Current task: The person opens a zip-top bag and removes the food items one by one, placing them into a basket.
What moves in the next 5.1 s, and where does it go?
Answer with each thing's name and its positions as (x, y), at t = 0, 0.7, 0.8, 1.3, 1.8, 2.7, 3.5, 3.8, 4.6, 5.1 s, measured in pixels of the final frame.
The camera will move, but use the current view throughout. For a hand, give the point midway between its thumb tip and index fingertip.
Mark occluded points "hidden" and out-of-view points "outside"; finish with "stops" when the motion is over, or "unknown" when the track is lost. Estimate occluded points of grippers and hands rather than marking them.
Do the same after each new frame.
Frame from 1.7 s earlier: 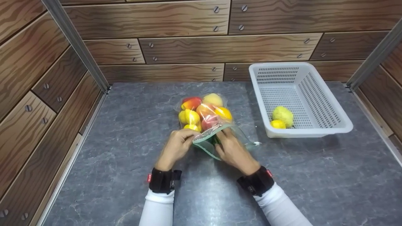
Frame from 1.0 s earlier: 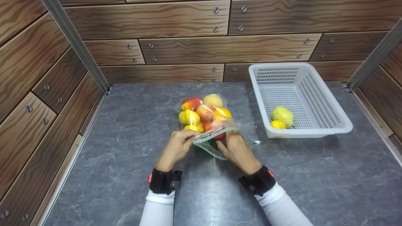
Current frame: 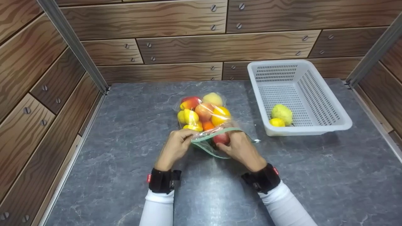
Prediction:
red apple: (220, 138) (224, 142) (225, 142) (228, 142) (241, 137) (280, 113) (276, 116) (274, 117) (272, 119) (275, 121)
right hand: (225, 139) (227, 145) (227, 145) (230, 143) (245, 138) (283, 115) (280, 117) (280, 119) (276, 120) (274, 123)

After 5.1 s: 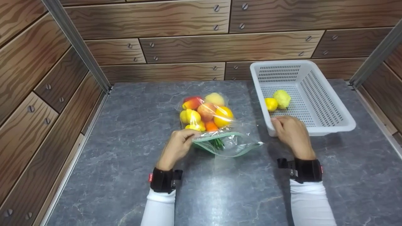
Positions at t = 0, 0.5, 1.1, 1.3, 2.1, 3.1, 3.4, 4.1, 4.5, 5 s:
right hand: (277, 124) (274, 120) (250, 136) (242, 141) (220, 144) (217, 148) (215, 149) (213, 148) (214, 150) (216, 151)

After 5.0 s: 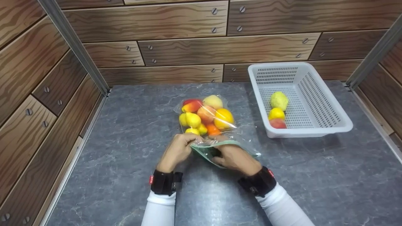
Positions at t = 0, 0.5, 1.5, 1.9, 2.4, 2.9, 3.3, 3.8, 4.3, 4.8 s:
dark green avocado: (215, 153) (218, 152) (232, 153) (241, 145) (266, 126) (283, 115) (286, 115) (282, 118) (278, 121) (278, 125)
right hand: (215, 153) (222, 156) (234, 156) (244, 149) (269, 131) (285, 118) (289, 117) (287, 114) (279, 122) (283, 125)

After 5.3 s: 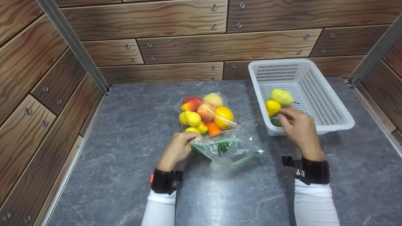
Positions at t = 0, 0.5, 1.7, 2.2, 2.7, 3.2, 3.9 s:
left hand: (207, 143) (207, 143) (207, 143) (208, 142) (211, 142) (213, 144) (215, 145)
right hand: (282, 116) (269, 122) (236, 161) (232, 155) (217, 144) (211, 150) (208, 145)

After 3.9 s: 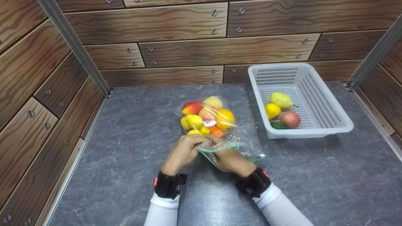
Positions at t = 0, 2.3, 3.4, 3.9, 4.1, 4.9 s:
yellow pear: (195, 122) hidden (209, 147) (211, 147) (214, 149) (224, 146)
left hand: (215, 148) (213, 146) (198, 140) (197, 140) (199, 139) (203, 138)

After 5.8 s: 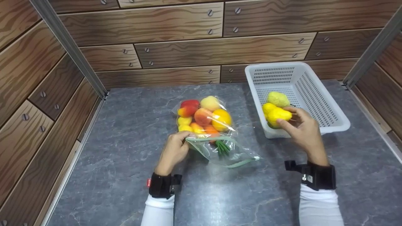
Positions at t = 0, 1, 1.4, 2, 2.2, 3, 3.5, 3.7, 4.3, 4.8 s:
yellow pear: (279, 117) (275, 120) (275, 121) (273, 122) stops
right hand: (284, 118) (279, 122) (279, 122) (280, 121) (283, 123) (281, 120) (270, 128) (259, 137) (239, 160) (233, 161)

